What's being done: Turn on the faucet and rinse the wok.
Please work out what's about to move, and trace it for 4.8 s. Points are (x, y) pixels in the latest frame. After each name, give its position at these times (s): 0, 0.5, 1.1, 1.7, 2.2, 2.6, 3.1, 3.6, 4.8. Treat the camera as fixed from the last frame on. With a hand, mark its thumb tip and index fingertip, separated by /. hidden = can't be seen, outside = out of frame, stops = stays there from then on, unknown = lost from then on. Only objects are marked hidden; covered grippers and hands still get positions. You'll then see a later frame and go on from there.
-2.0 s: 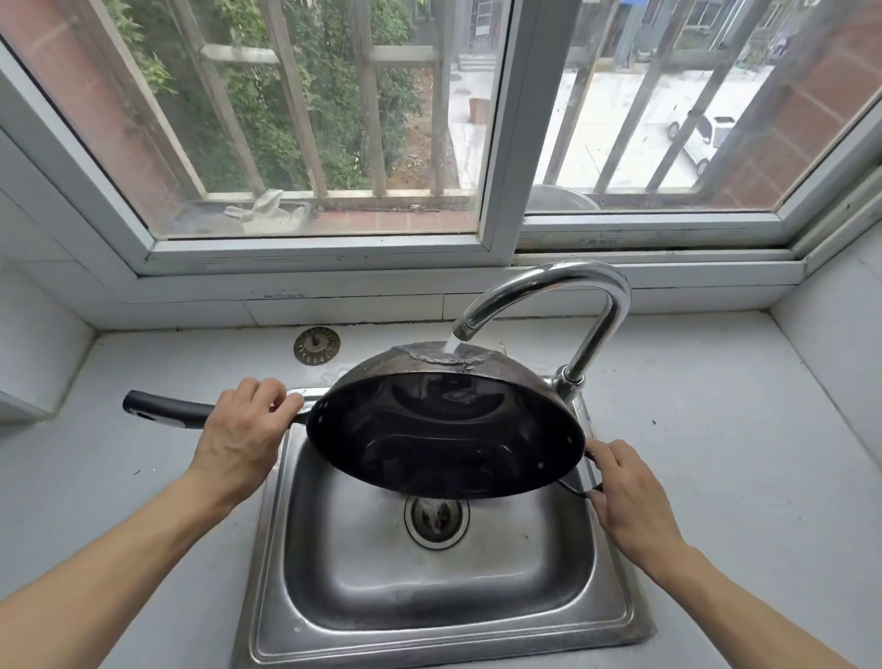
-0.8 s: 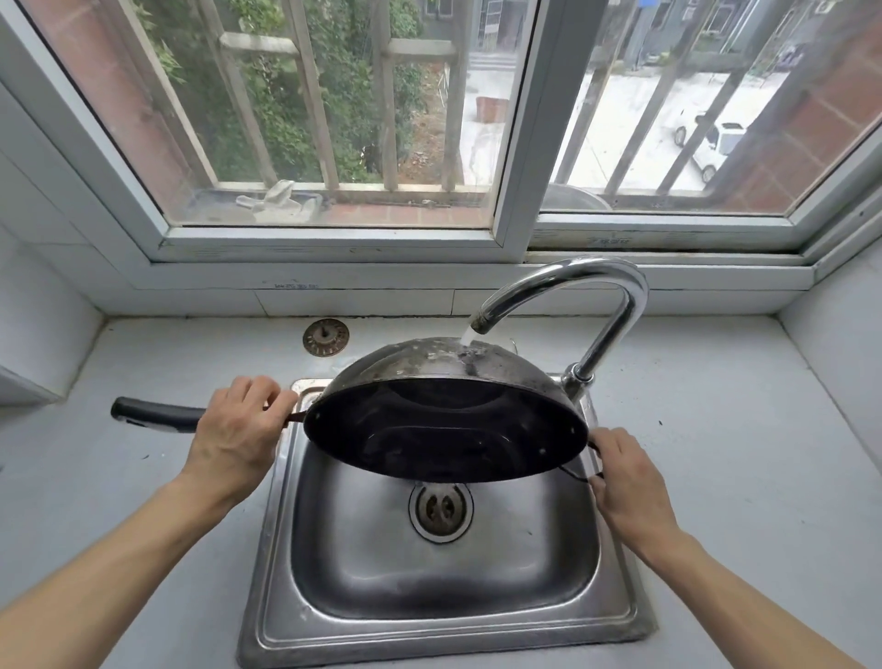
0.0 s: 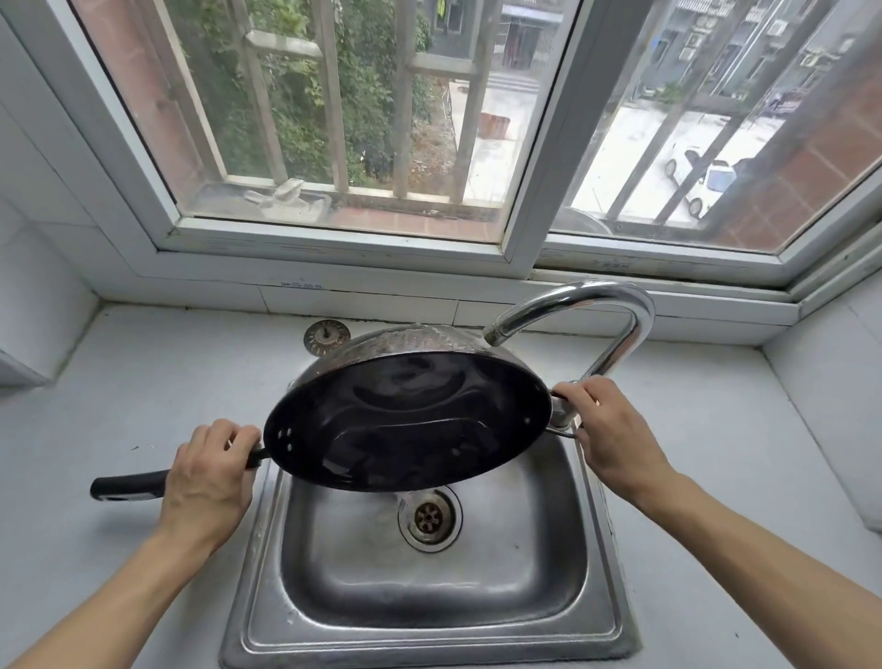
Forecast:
black wok with long handle: (408, 410) (406, 414) (449, 428) (432, 452) (418, 471) (411, 501) (410, 500) (411, 503) (409, 521)
left hand: (240, 472)/(247, 451) (234, 464)/(242, 443) (264, 420)/(281, 407) (246, 457)/(264, 426) (228, 474)/(241, 446) (224, 498)/(237, 467) (232, 498)/(247, 465) (230, 495)/(242, 474) (250, 526)/(260, 503)
right hand: (591, 434)/(558, 395) (579, 440)/(554, 405) (605, 505)/(586, 456) (609, 499)/(583, 451) (604, 490)/(568, 435) (565, 548)/(556, 448) (550, 534)/(544, 447) (569, 526)/(554, 482) (510, 440)/(516, 381)

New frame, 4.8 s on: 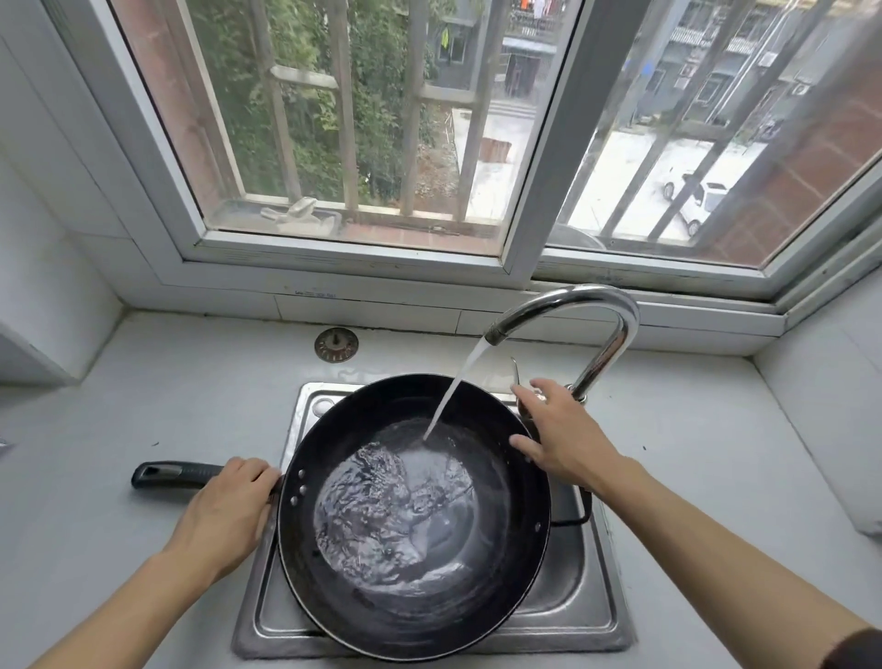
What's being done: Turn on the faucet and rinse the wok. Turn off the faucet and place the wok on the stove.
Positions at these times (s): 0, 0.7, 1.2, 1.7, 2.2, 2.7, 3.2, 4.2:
black wok with long handle: (413, 516) (415, 513) (416, 517) (415, 515) (413, 514) (419, 514) (426, 514) (434, 563)
left hand: (263, 517)/(273, 495) (257, 522)/(271, 497) (267, 511)/(272, 492) (269, 501)/(276, 484) (256, 505)/(268, 480) (243, 500)/(258, 480) (235, 471)/(261, 468) (262, 474)/(273, 467)
right hand: (509, 437)/(515, 383) (489, 408)/(510, 367) (498, 403)/(524, 356) (505, 413)/(522, 372) (552, 565)/(544, 472) (564, 533)/(551, 485) (553, 541)/(540, 488) (576, 605)/(541, 531)

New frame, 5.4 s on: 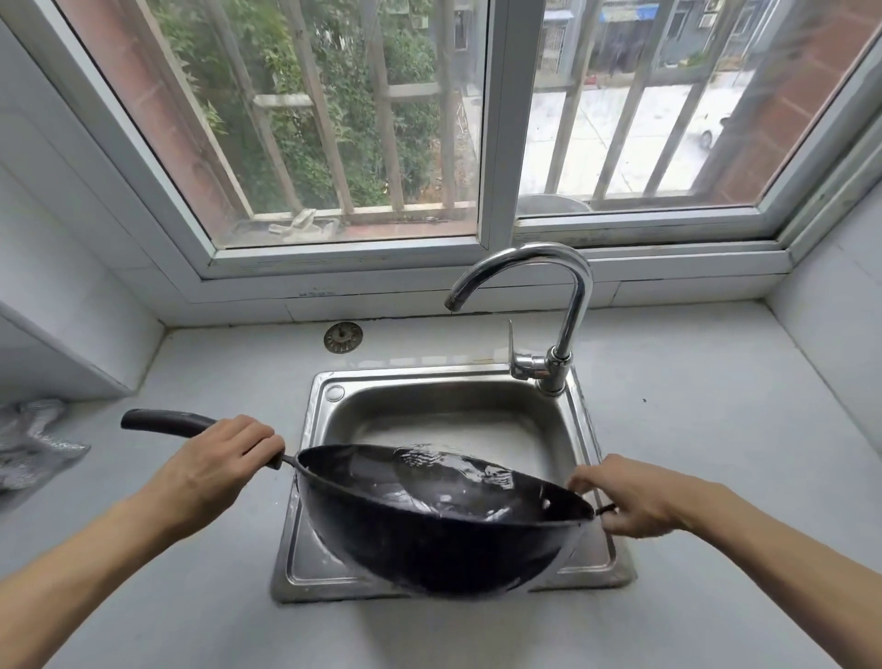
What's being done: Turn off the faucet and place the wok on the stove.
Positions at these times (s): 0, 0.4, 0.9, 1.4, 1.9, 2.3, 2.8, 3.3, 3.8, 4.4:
black wok with long handle: (444, 517) (436, 495) (438, 498) (432, 507) (432, 479) (428, 490) (430, 505) (426, 500) (423, 481) (422, 491)
left hand: (249, 450)/(273, 450) (246, 457)/(265, 450) (237, 453)/(271, 443) (255, 461)/(264, 450) (259, 464)/(265, 455) (252, 455)/(261, 448) (252, 463)/(257, 457) (240, 464)/(259, 460) (252, 462)/(261, 458) (248, 491)/(271, 474)
right hand: (604, 514)/(570, 490) (624, 464)/(604, 453) (631, 472)/(598, 453) (620, 469)/(589, 448) (619, 458)/(590, 440) (626, 467)/(585, 445) (623, 480)/(582, 450) (626, 474)/(609, 465) (603, 468)/(589, 466) (589, 490)/(576, 480)

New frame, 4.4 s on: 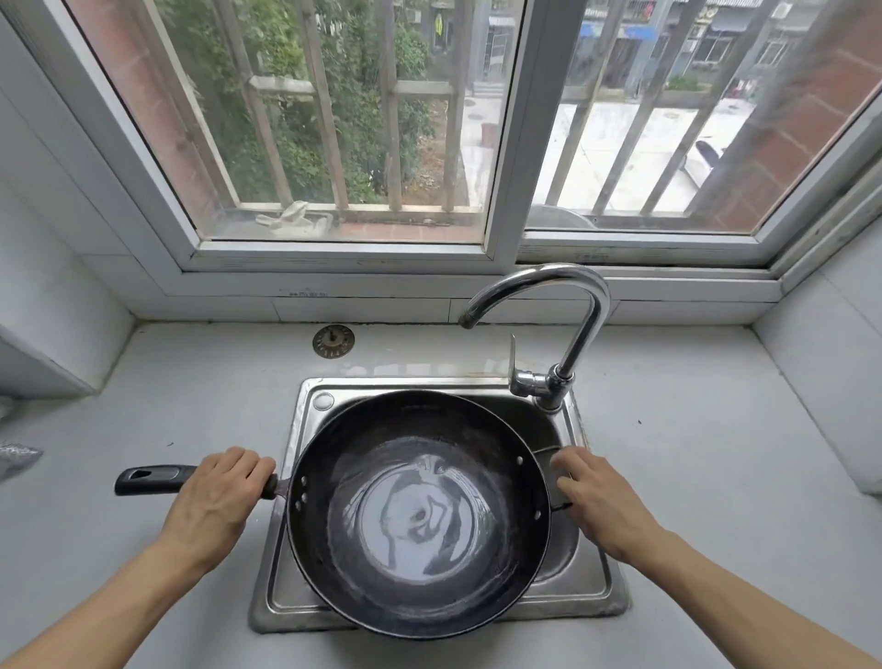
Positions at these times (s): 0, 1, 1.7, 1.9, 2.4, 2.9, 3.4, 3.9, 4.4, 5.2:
black wok with long handle: (419, 513) (421, 514) (453, 587) (467, 656) outside outside outside outside outside outside
left hand: (228, 509)/(255, 492) (260, 497)/(272, 483) (226, 570)/(248, 548) (239, 568)/(258, 551) outside outside outside outside outside outside
right hand: (588, 515)/(578, 506) (564, 517)/(554, 457) (648, 614)/(637, 528) outside/(704, 621) outside unknown

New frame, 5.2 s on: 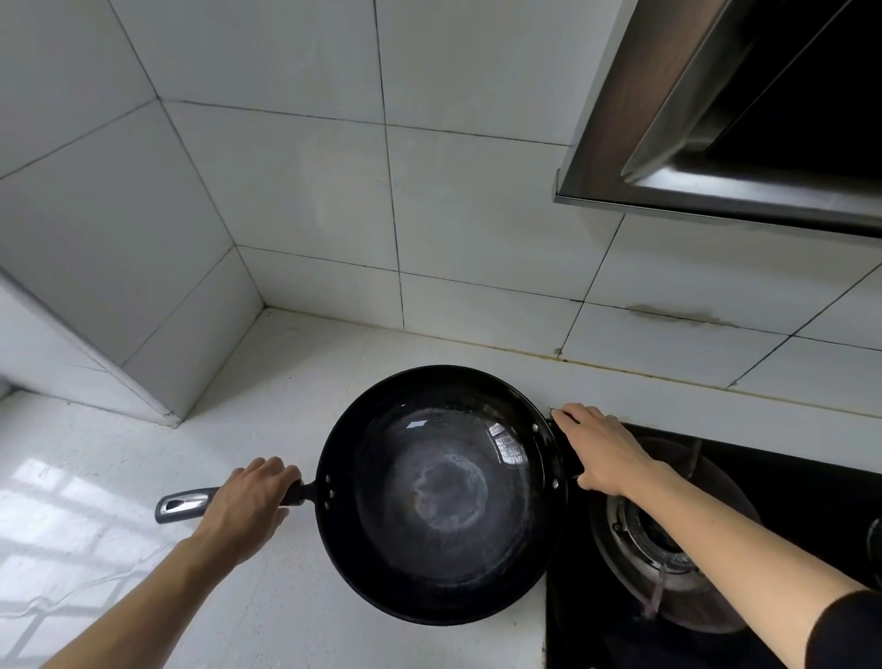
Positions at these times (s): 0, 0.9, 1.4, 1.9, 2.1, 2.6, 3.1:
black wok with long handle: (441, 494) (426, 490) (403, 498) (433, 499) (451, 500) (456, 507) (453, 510)
left hand: (291, 515)/(296, 494) (328, 636)/(322, 635) outside/(359, 663) outside outside outside outside
right hand: (578, 479)/(554, 403) (499, 555)/(509, 495) (452, 625)/(479, 573) (485, 606)/(512, 584) (502, 609)/(530, 590) (502, 623)/(533, 610) (516, 621)/(540, 599)

